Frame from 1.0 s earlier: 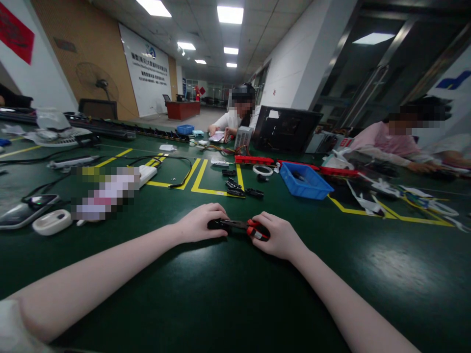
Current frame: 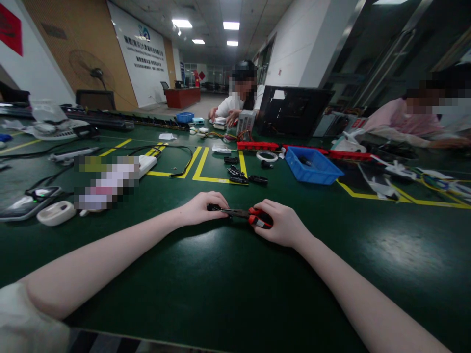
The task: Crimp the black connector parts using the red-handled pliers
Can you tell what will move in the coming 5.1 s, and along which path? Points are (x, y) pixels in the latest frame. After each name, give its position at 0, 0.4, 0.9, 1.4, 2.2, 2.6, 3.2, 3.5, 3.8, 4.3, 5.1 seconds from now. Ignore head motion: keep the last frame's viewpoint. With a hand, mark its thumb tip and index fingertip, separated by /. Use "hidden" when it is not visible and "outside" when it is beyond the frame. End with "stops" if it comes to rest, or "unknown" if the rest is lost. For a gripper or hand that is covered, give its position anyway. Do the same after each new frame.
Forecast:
red-handled needle-nose pliers: (252, 216) (252, 216) (252, 214) (252, 214) (253, 214) (255, 214) (255, 215) (256, 215) (256, 215) (256, 214) (260, 208)
left hand: (227, 215)/(229, 214) (227, 216)/(228, 215) (226, 215)/(228, 215) (226, 213)/(228, 212) (225, 213)/(226, 212) (225, 212)/(226, 211) (225, 214)/(226, 213) (223, 224)/(226, 214) (224, 224)/(227, 214) (224, 223)/(227, 213) (223, 211)/(228, 211)
right hand: (255, 224)/(253, 212) (255, 224)/(253, 213) (253, 223)/(254, 212) (251, 224)/(255, 212) (253, 223)/(257, 213) (254, 223)/(259, 212) (255, 224)/(259, 214) (256, 224)/(260, 214) (256, 224)/(260, 214) (255, 223)/(259, 214) (260, 215)/(263, 202)

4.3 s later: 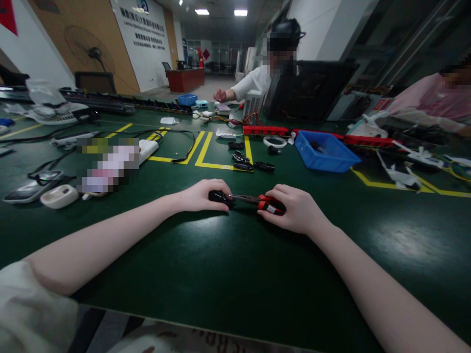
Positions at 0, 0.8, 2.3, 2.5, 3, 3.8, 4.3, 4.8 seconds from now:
red-handled needle-nose pliers: (262, 202) (267, 196) (270, 194) stops
black plastic connector: (221, 198) (222, 195) (224, 196) (224, 194) (212, 181) (216, 189) (219, 192) (218, 193)
left hand: (228, 210)/(231, 200) (227, 198)/(232, 198) (223, 194)/(229, 195) (222, 192)/(228, 193) (218, 174)/(218, 169) (217, 183)/(218, 179) (219, 185)/(222, 181) (227, 200)/(228, 198)
right hand: (260, 211)/(265, 201) (266, 203)/(270, 190) (250, 214)/(244, 204) (249, 215)/(242, 208) (224, 200)/(218, 196) (228, 202)/(229, 204) (241, 200)/(233, 196) (232, 197)/(228, 197)

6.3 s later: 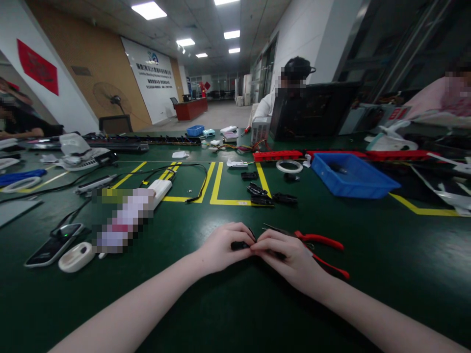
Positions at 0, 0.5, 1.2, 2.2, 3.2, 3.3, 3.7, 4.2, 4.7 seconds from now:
red-handled needle-nose pliers: (300, 239) (300, 239) (300, 239) (303, 240) (301, 250) (299, 252) (295, 255) stops
right hand: (258, 251)/(251, 253) (261, 250)/(253, 253) (259, 252)/(254, 257) (268, 249)/(256, 233) (309, 264)/(307, 243) (308, 266)/(305, 244) (302, 272)/(297, 248) stops

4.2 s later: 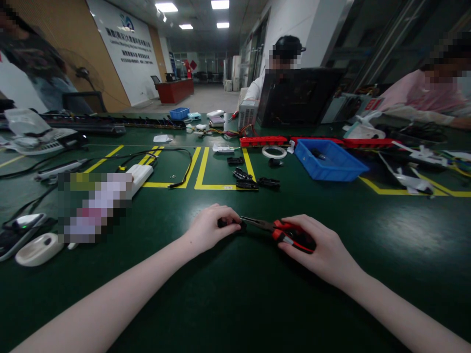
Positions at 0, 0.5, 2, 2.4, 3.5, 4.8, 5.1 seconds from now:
red-handled needle-nose pliers: (277, 229) (277, 232) (277, 233) (279, 233) (282, 239) (287, 231) (286, 236)
black plastic connector: (230, 224) (228, 223) (227, 229) (230, 229) (230, 236) (233, 234) (236, 238)
left hand: (238, 226)/(240, 224) (238, 226)/(239, 225) (232, 237)/(243, 226) (232, 233)/(244, 224) (234, 243)/(245, 234) (235, 241)/(249, 227) (234, 241)/(252, 229)
right hand: (283, 242)/(280, 221) (281, 245)/(279, 224) (284, 246)/(280, 227) (285, 245)/(282, 226) (288, 253)/(283, 232) (293, 243)/(287, 219) (290, 247)/(286, 224)

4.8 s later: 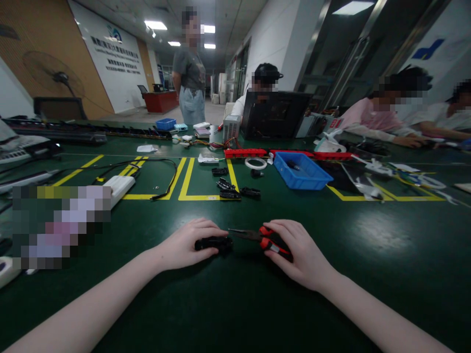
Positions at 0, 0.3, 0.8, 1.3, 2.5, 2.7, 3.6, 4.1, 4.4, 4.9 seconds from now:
red-handled needle-nose pliers: (265, 237) (264, 242) (264, 245) (264, 244) (263, 244) (263, 245) stops
black plastic connector: (214, 243) (218, 247) (214, 246) (215, 243) (217, 246) (217, 247) (221, 249) stops
right hand: (270, 249)/(264, 226) (268, 252)/(263, 230) (267, 255)/(264, 233) (267, 254)/(261, 227) (266, 254)/(261, 230) (265, 255)/(261, 231) (266, 254)/(262, 230) (265, 254)/(261, 232) stops

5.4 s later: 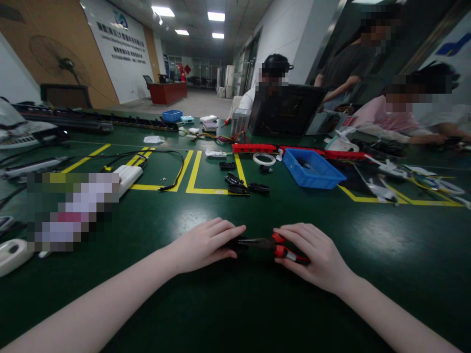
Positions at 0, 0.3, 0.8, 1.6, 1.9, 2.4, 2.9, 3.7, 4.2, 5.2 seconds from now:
red-handled needle-nose pliers: (277, 244) (275, 245) (280, 239) (266, 218) (264, 213) (274, 208) (273, 206) (270, 208) stops
black plastic connector: (233, 246) (233, 247) (232, 244) (230, 235) (237, 221) (245, 219) (247, 220) (246, 223) (241, 229) (242, 224)
left hand: (233, 251)/(249, 228) (233, 251)/(248, 232) (233, 249)/(243, 235) (233, 239)/(243, 230) (246, 226)/(250, 217) (256, 225)/(257, 218) (254, 230)/(256, 210) (262, 231)/(241, 224) (254, 240)/(238, 230) (256, 233)/(238, 226)
right hand: (278, 255)/(274, 231) (276, 255)/(272, 232) (281, 249)/(275, 222) (258, 222)/(264, 217) (254, 222)/(260, 210) (271, 202)/(272, 207) (271, 197)/(268, 203) (270, 198)/(264, 206) (266, 203)/(263, 209) (269, 201)/(267, 209)

